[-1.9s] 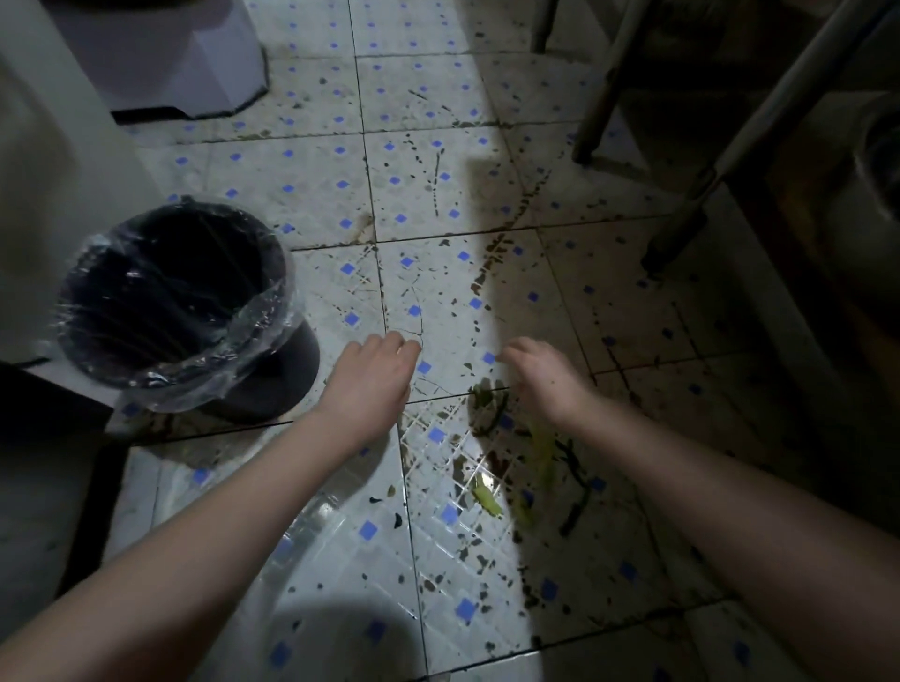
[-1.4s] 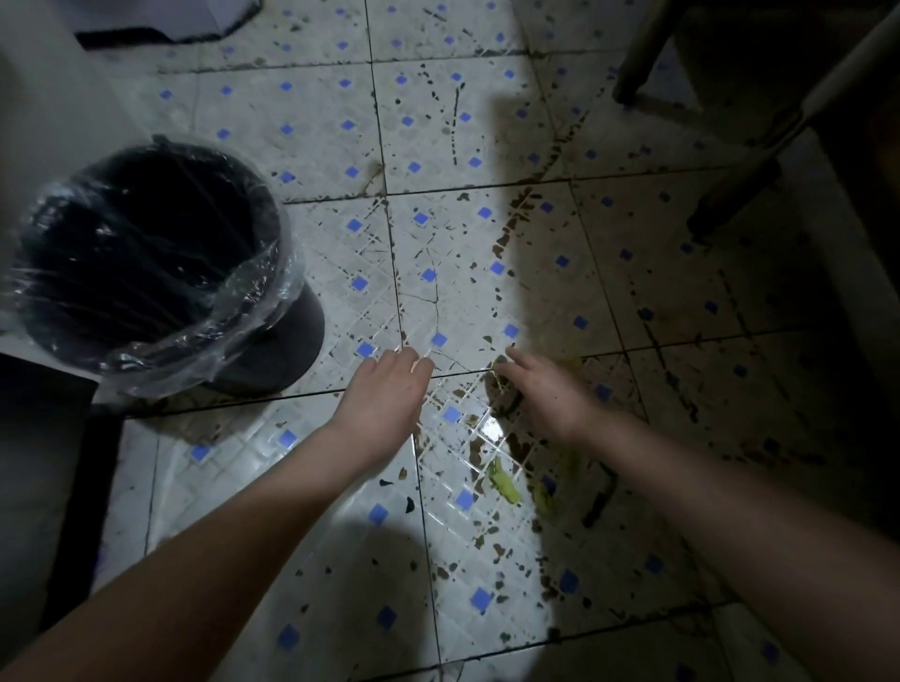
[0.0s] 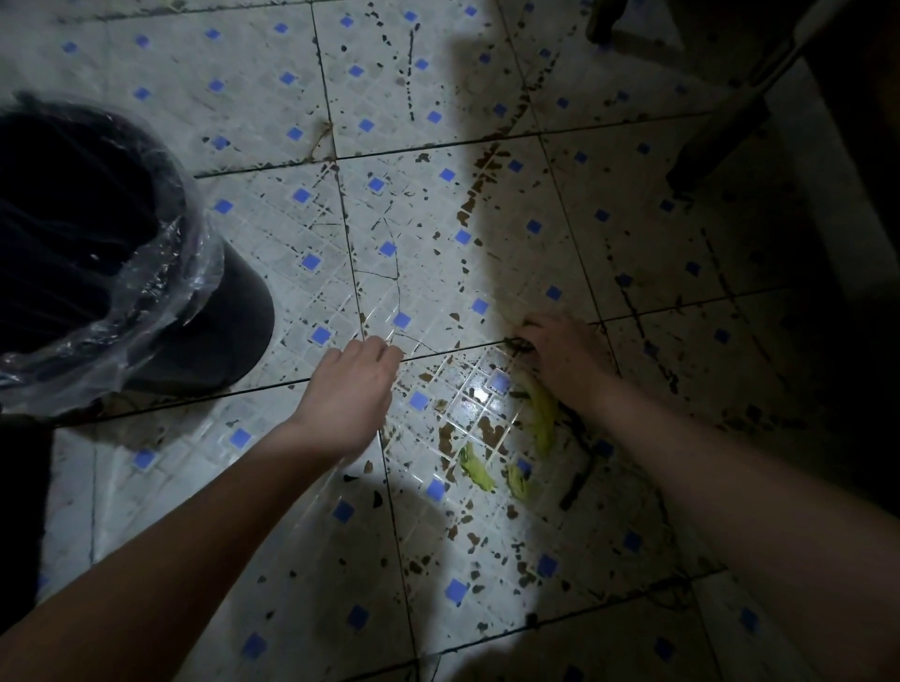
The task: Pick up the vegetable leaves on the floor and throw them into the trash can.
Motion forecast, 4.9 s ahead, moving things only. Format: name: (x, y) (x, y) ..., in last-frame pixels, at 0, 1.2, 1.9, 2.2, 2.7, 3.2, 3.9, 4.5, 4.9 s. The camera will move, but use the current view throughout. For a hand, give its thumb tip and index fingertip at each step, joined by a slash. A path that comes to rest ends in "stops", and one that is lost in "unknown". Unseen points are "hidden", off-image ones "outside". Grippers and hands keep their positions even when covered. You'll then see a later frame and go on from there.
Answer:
pale leaf scrap with green stem: (520, 345) (657, 363) (648, 372) (619, 353) (502, 280) (171, 240) outside hidden hidden
large yellow-green leaf with dark stem: (541, 413) (551, 438) (532, 405) (500, 367) (370, 291) (65, 240) (32, 335) hidden hidden
left hand: (386, 374)/(398, 348) (536, 414)/(556, 404) (493, 384)/(508, 377) (455, 359)/(468, 352) (292, 291)/(326, 283) outside/(9, 225) outside (68, 295)/(81, 200) (282, 353)/(329, 290)
right hand: (533, 349)/(514, 332) (660, 378)/(642, 364) (650, 376)/(632, 371) (620, 353)/(602, 347) (536, 285)/(515, 282) (310, 215)/(283, 212) (70, 213)/(45, 214) (312, 242)/(277, 222) (483, 334)/(451, 307)

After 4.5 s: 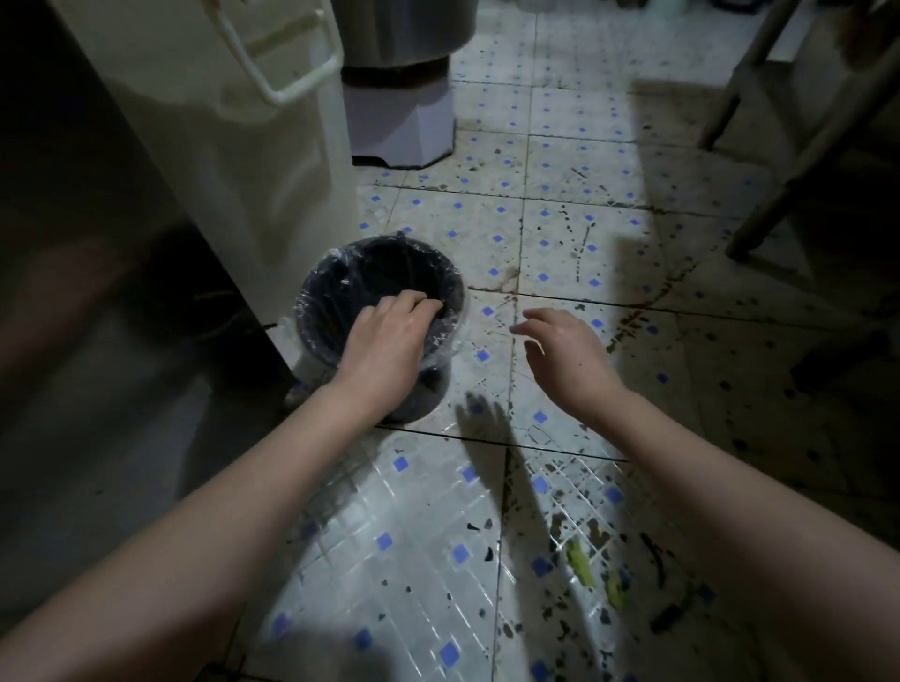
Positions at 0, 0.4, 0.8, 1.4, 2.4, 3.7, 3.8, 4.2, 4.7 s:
left hand: (407, 334)/(434, 291) (487, 403)/(530, 373) (463, 504)/(496, 490) (469, 534)/(495, 530) (443, 528)/(462, 525) (496, 554)/(498, 545) (498, 553)/(501, 539) (498, 550)/(501, 548) (488, 548)/(499, 548)
right hand: (535, 342)/(515, 326) (626, 437)/(603, 411) (611, 526)/(584, 499) (599, 568)/(571, 520) (597, 560)/(574, 532) (603, 560)/(584, 543) (603, 561)/(587, 544) (606, 563)/(591, 552) (602, 571)/(572, 542)

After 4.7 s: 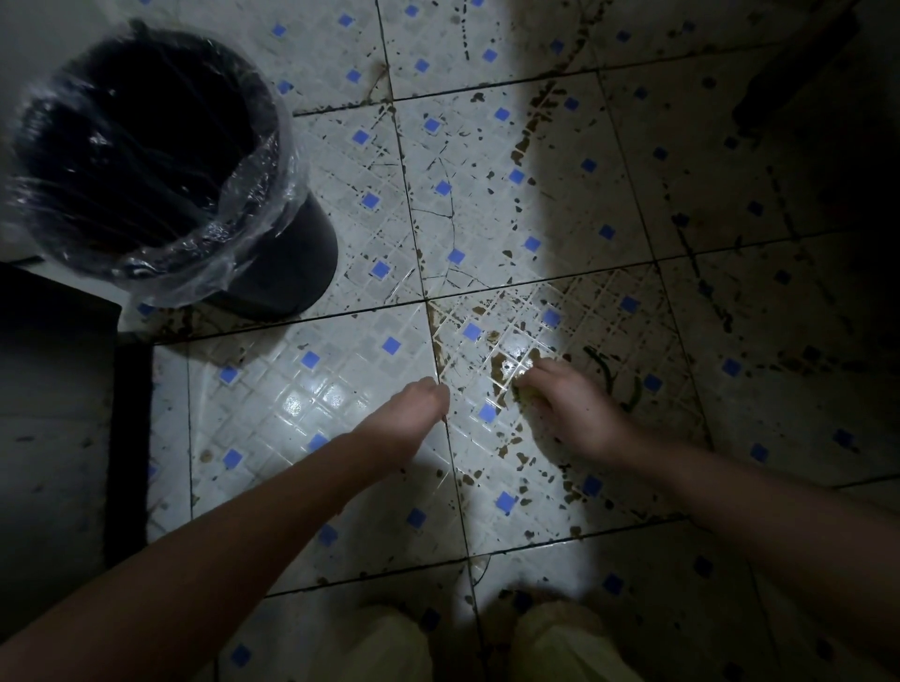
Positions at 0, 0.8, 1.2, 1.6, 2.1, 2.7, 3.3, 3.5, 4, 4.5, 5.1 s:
light green leaf strip: (525, 392) (568, 397) (573, 393) (572, 379) (501, 285) (328, 98) hidden hidden hidden hidden hidden
left hand: (430, 413)/(441, 409) (490, 337)/(502, 324) (468, 342)/(488, 343) (448, 338)/(479, 329) (367, 257)/(399, 239) (99, 118)/(104, 81) (59, 199)/(86, 151) (189, 195)/(204, 153) (430, 314)/(459, 288) (446, 400)/(493, 367) (485, 385)/(513, 383)
right hand: (548, 397)/(514, 379) (581, 388)/(563, 379) (590, 385)/(572, 379) (583, 376)/(567, 371) (498, 292)/(476, 275) (311, 103)/(284, 77) (228, 120)/(186, 71) (333, 151)/(298, 108) (579, 308)/(555, 281) (630, 385)/(605, 373) (621, 395)/(610, 357)

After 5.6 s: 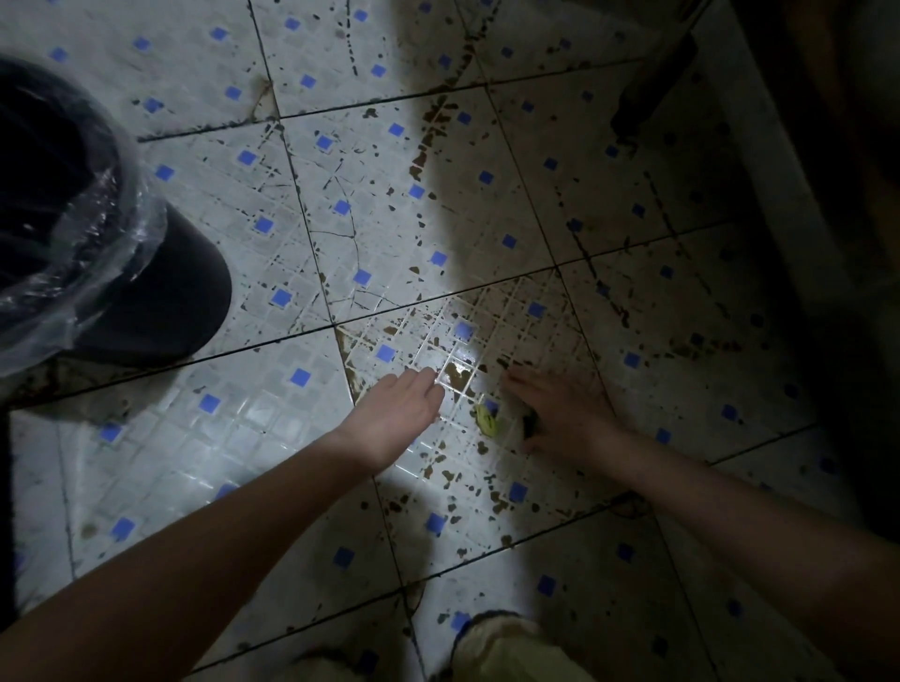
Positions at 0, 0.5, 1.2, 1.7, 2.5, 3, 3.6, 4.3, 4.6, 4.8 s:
small yellow-green leaf piece: (485, 419) (485, 419) (485, 419) (493, 424) (440, 415) (343, 395) (292, 402) (279, 394) (270, 362) (241, 322)
dark green vegetable strips: (529, 419) (525, 420) (534, 435) (572, 415) (558, 396) (489, 379) (447, 360) (387, 344) (339, 306) (300, 262)
left hand: (404, 401)/(434, 392) (411, 407)/(436, 401) (448, 412)/(463, 403) (462, 409)/(490, 391) (398, 421)/(427, 402) (325, 401)/(325, 384) (279, 406)/(279, 389) (262, 408)/(257, 387) (227, 394)/(241, 347) (168, 378)/(205, 312)
right hand: (516, 441)/(499, 368) (517, 436)/(496, 370) (530, 439)/(523, 424) (570, 417)/(566, 412) (549, 393)/(556, 396) (484, 376)/(497, 382) (458, 352)/(446, 351) (413, 330)/(390, 322) (375, 294)/(349, 287) (342, 260)/(314, 251)

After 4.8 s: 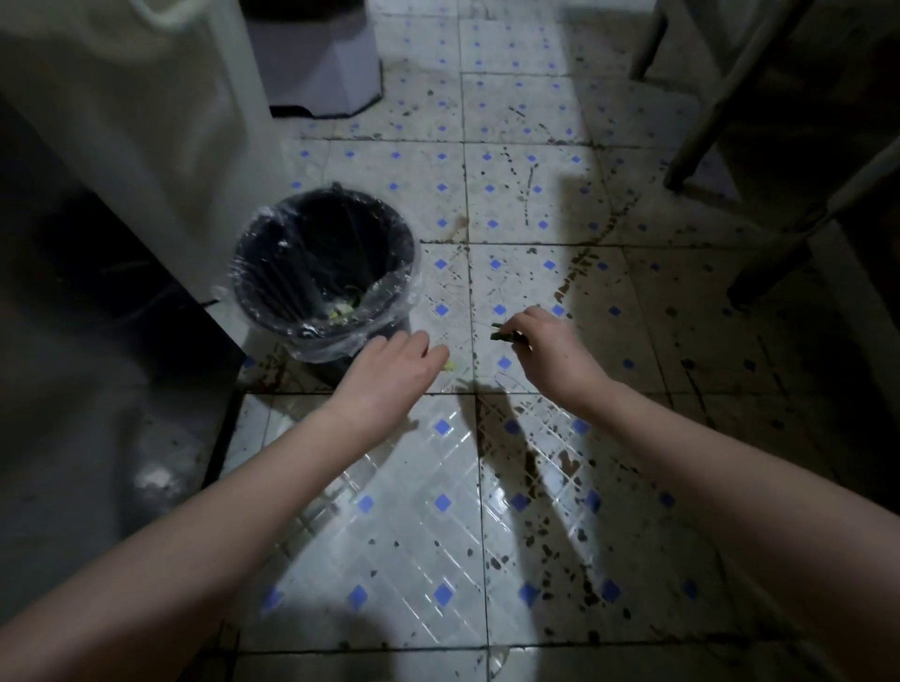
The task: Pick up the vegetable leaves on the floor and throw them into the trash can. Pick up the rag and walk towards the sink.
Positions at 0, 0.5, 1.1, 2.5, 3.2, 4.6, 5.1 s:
small yellow-green leaf piece: (447, 366) (345, 279) hidden hidden hidden hidden hidden
dark green vegetable strips: (509, 335) (439, 242) (344, 242) hidden hidden hidden hidden
left hand: (394, 390)/(431, 353) (307, 298)/(340, 254) (244, 295)/(263, 240) outside unknown
right hand: (521, 341)/(501, 331) (444, 248)/(429, 237) (360, 244)/(336, 233) outside unknown

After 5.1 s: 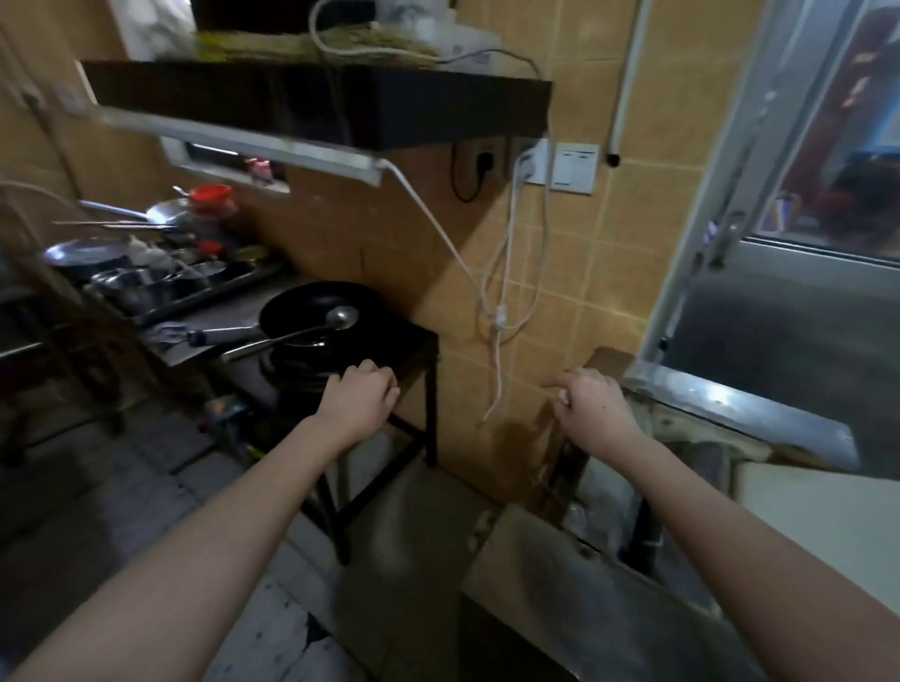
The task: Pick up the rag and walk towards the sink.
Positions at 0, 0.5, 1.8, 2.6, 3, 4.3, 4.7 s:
gray rag: (172, 335) (172, 335) (172, 335) (172, 335) (163, 330) (42, 324) outside
left hand: (397, 384)/(393, 383) (213, 387)/(210, 388) (10, 344)/(15, 348) (28, 318)/(33, 322) (49, 334)/(54, 338) outside outside
right hand: (556, 392)/(540, 377) (370, 379)/(359, 372) (119, 331)/(111, 333) (120, 330)/(116, 329) (154, 329)/(155, 330) (40, 314)/(31, 314) outside

